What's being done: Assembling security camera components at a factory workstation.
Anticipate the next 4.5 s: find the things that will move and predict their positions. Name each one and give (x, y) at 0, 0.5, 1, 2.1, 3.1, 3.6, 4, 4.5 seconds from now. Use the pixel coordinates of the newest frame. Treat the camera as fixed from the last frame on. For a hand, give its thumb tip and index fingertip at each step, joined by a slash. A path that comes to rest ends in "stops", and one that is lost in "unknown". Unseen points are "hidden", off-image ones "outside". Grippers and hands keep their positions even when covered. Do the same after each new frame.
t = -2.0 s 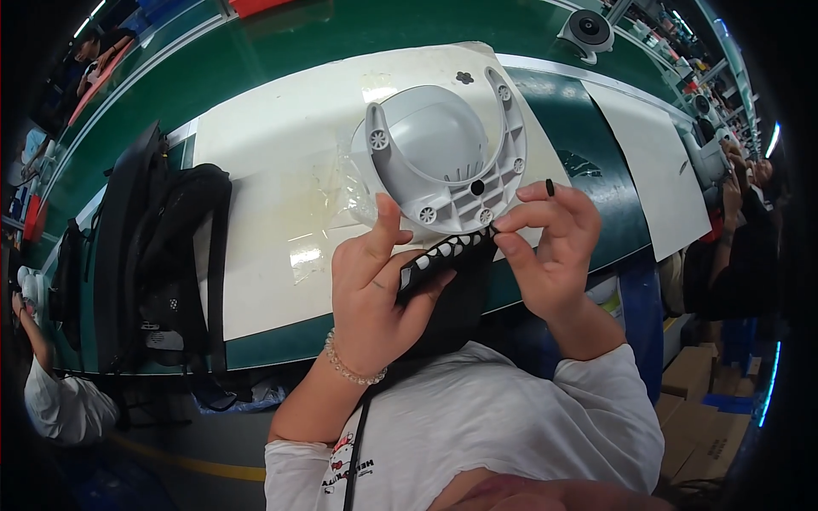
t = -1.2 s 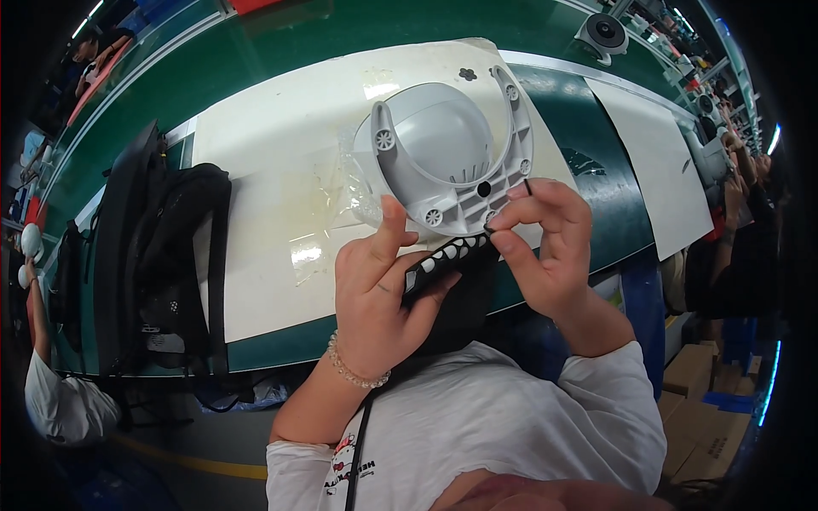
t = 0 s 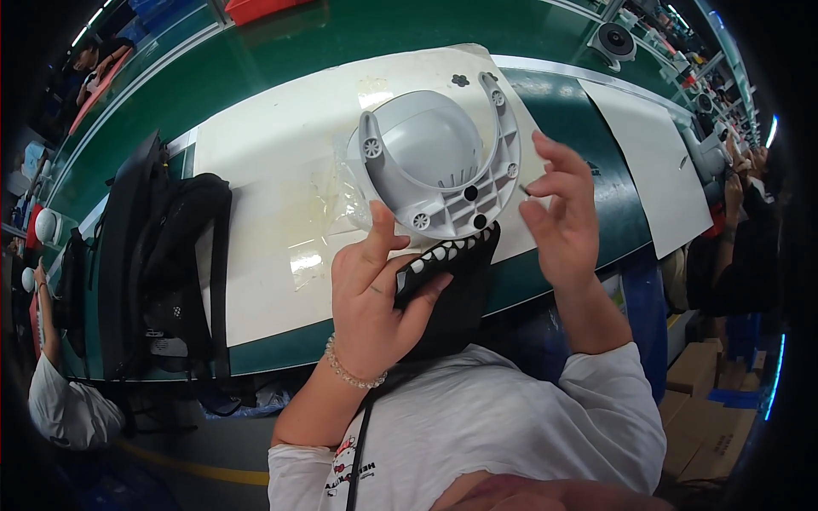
black sheet of adhesive pads: (454, 284) (452, 286) (448, 286) (445, 296) (436, 290) (445, 297) (445, 302) (453, 300)
small black rubber pad: (524, 190) (509, 172) stops
small black rubber pad: hidden hidden hidden hidden hidden (454, 135) (439, 170) (526, 254)
left hand: (430, 282)/(412, 259) (431, 281)/(413, 261) (430, 284)/(411, 262) (432, 292)/(415, 271) (430, 286)/(411, 273) (440, 289)/(408, 286) (439, 285)/(413, 279) (439, 287)/(414, 276)
right hand: (520, 205)/(529, 181) (514, 176)/(509, 165) (501, 228)/(504, 167) (473, 298)/(493, 301) (452, 296)/(470, 313) (443, 225)/(439, 157) (440, 229)/(418, 193) (461, 273)/(452, 274)

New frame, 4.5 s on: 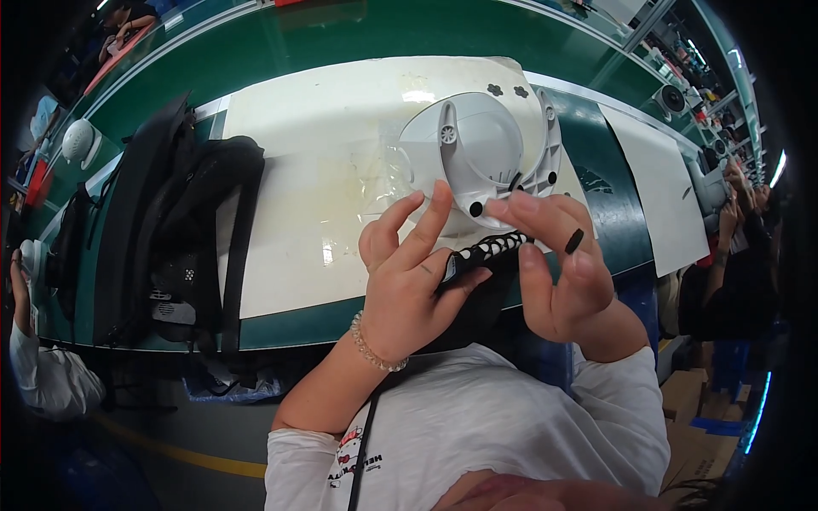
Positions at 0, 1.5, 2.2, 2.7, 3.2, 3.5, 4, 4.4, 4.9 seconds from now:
white round camera with U-shaped base: (478, 153) (478, 153) (466, 162) (473, 58) (493, 24) stops
black sheet of adhesive pads: (486, 287) (485, 287) (481, 283) (466, 285) (341, 306) (333, 294) (336, 298) (333, 299) (353, 305)
small black rubber pad: (574, 240) (552, 118) (543, 119) hidden hidden hidden hidden hidden hidden
left hand: (473, 274)/(452, 261) (473, 274)/(448, 266) (467, 273)/(443, 265) (451, 284)/(431, 267) (330, 309)/(269, 256) (317, 281)/(276, 239) (305, 271)/(289, 248) (305, 273)/(293, 257) (330, 278)/(316, 253)
right hand: (508, 256)/(524, 244) (562, 114)/(553, 111) (568, 106)/(531, 95) (532, 16)/(516, 23) (463, 46)/(477, 47) (474, 47)/(477, 44) (502, 64)/(499, 63) (722, 369)/(704, 409) (680, 161)/(664, 85)

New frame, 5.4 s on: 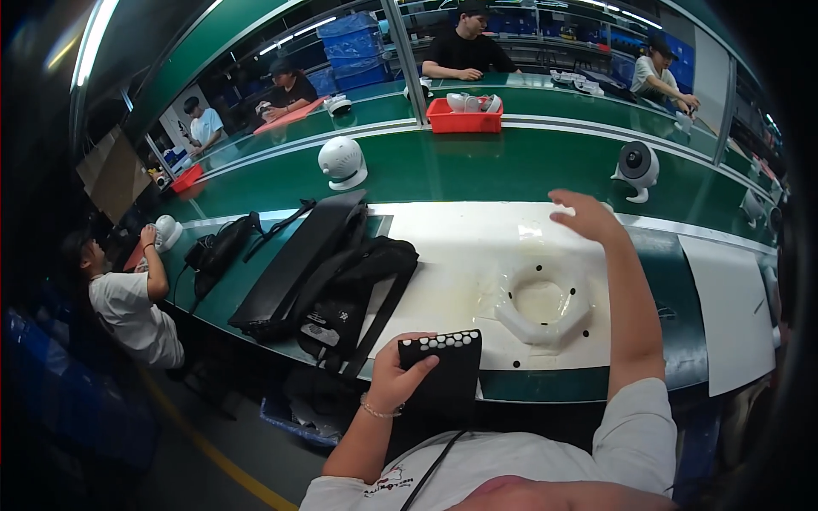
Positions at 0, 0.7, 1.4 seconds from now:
black sheet of adhesive pads: (444, 377) (405, 362) (411, 358)
left hand: (436, 358)/(431, 337) (394, 345)/(388, 327) (406, 361)/(399, 337)
right hand: (553, 218)/(553, 196) (551, 239)/(552, 222) (391, 197)/(384, 192)

